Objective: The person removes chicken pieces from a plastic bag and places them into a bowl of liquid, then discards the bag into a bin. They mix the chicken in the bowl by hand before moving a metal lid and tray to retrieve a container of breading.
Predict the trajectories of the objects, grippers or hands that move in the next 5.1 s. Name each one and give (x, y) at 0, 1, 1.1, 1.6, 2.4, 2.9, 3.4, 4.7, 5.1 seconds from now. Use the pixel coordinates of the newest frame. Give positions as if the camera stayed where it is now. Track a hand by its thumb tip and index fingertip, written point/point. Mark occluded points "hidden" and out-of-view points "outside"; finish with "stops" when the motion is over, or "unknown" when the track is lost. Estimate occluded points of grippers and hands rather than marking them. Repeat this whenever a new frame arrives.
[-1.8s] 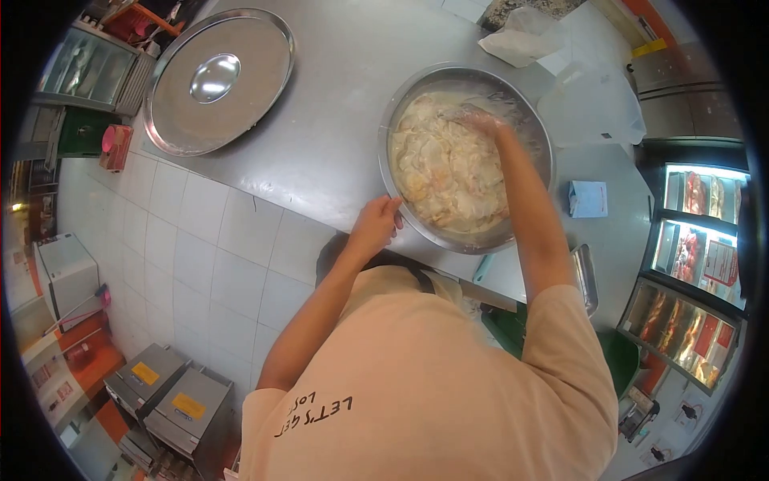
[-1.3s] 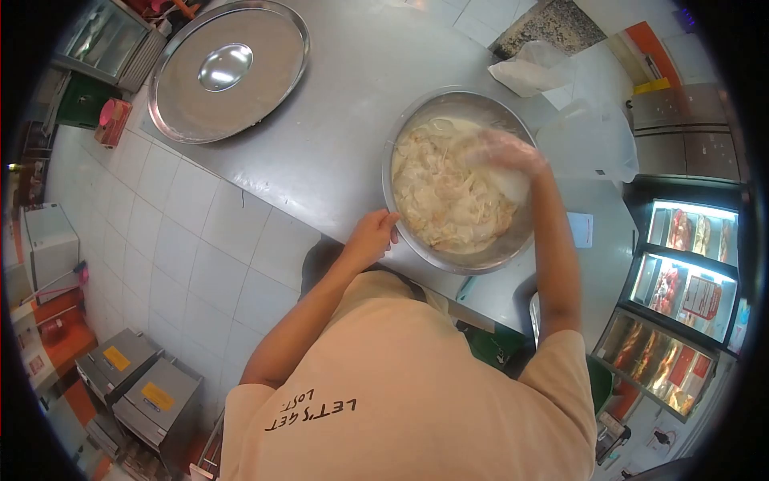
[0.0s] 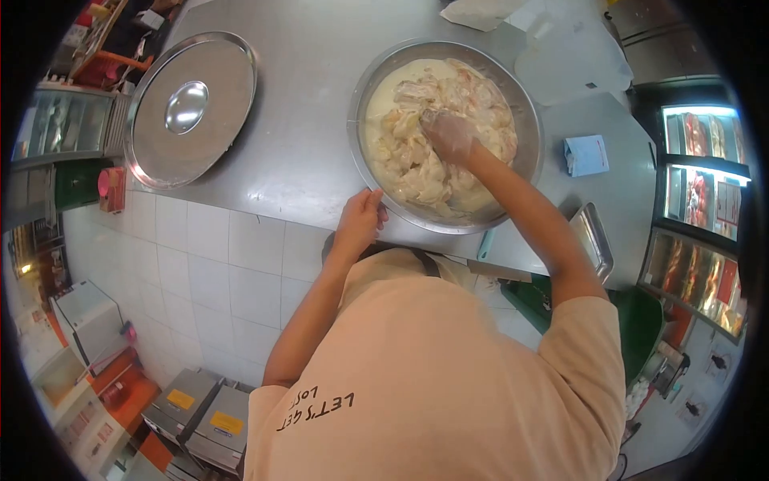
clear disposable plastic glove: (447, 132) (471, 136) (470, 164) (448, 92) (484, 154) (480, 113) (478, 181) (511, 128) (505, 127)
left hand: (381, 191)/(385, 209) (380, 190)/(385, 208) (381, 190)/(384, 208) (122, 361)/(150, 254) unknown
right hand: (437, 141)/(430, 128) (439, 153)/(447, 126) (440, 181)/(444, 145) (422, 107)/(423, 81) (461, 170)/(460, 151) (462, 122)/(454, 116) (454, 199)/(454, 157) (466, 109)/(462, 95) (463, 132)/(469, 110)

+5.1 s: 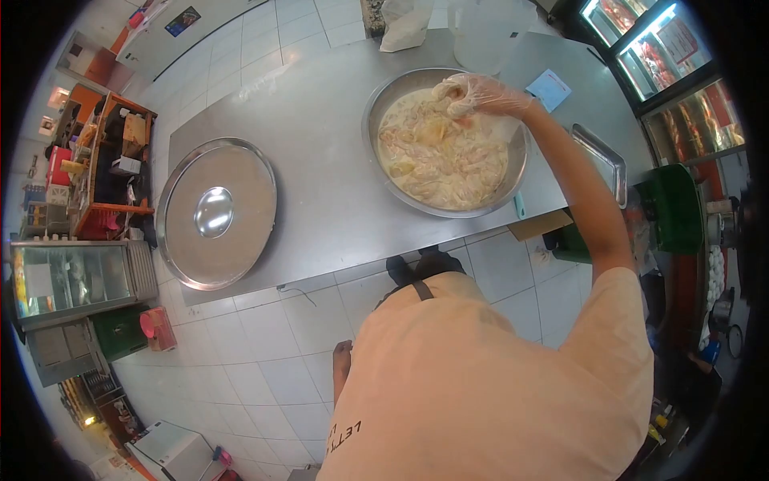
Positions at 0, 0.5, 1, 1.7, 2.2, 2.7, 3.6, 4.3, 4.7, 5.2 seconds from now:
round steel lid: (215, 213) (215, 213) (215, 213) (215, 213) (215, 213) (215, 213) (215, 213) (215, 213) (215, 212) (250, 171)
clear disposable plastic glove: (476, 96) (483, 122) (455, 138) (404, 124) (436, 117) (637, 193) hidden hidden hidden (641, 227)
left hand: (349, 343)/(349, 342) (379, 253)/(368, 256) (466, 142)/(455, 138) (421, 87)/(412, 83) (520, 85)/(513, 78) (686, 198)/(684, 186) (434, 286)/(430, 296) (301, 319)/(305, 311) (235, 259)/(242, 255) (261, 253)/(268, 238)
right hand: (453, 115)/(447, 100) (457, 92)/(446, 107) (443, 116)/(436, 117) (530, 147)/(512, 137) (584, 237)/(579, 237) (536, 340)/(532, 340) (552, 273)/(551, 279) (457, 225)/(448, 216) (500, 294)/(499, 286) (518, 313)/(516, 315)

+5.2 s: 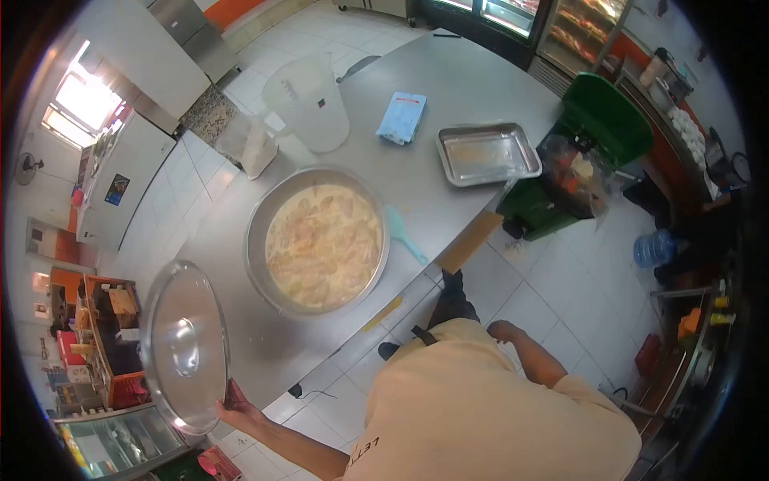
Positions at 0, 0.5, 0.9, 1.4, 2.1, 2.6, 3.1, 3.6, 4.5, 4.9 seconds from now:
round steel lid: (185, 348) (348, 32) (502, 34) (481, 56) (470, 67) stops
left hand: (216, 398)/(218, 385) (317, 150)/(315, 136) (481, 54)/(486, 55) (477, 82)/(480, 83) (470, 93)/(470, 91) (472, 94)/(467, 102) (467, 224)/(472, 231) (397, 435)/(400, 433) (385, 430)/(385, 426) (411, 414)/(409, 411)
right hand: (487, 337)/(490, 337) (533, 250)/(531, 254) (536, 300)/(532, 302) (549, 295)/(544, 295) (551, 297)/(546, 298) (552, 292)/(547, 293) (550, 261)/(545, 263) (499, 307)/(497, 308) (522, 344)/(521, 347) (555, 364)/(554, 365)

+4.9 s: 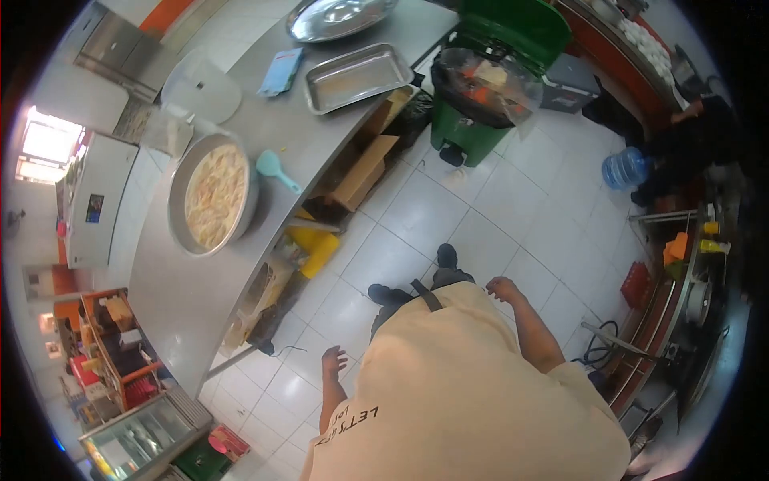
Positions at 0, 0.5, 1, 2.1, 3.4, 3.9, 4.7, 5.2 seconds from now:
rectangular steel pan of breading: (390, 109) (390, 109) (390, 109) (399, 116) (417, 215) (287, 308) (220, 316) (195, 308)
left hand: (335, 347)/(337, 346) (413, 248)/(411, 250) (419, 174)/(416, 174) (395, 133)/(394, 132) (362, 297)/(364, 288) (278, 384)/(276, 376) (217, 390)/(212, 388) (249, 352)/(244, 356)
right hand: (488, 288)/(489, 290) (544, 291)/(540, 292) (505, 311)/(498, 315) (493, 271)/(490, 276) (493, 208)/(484, 208) (382, 301)/(378, 300) (254, 330)/(262, 310) (470, 309)/(483, 306)

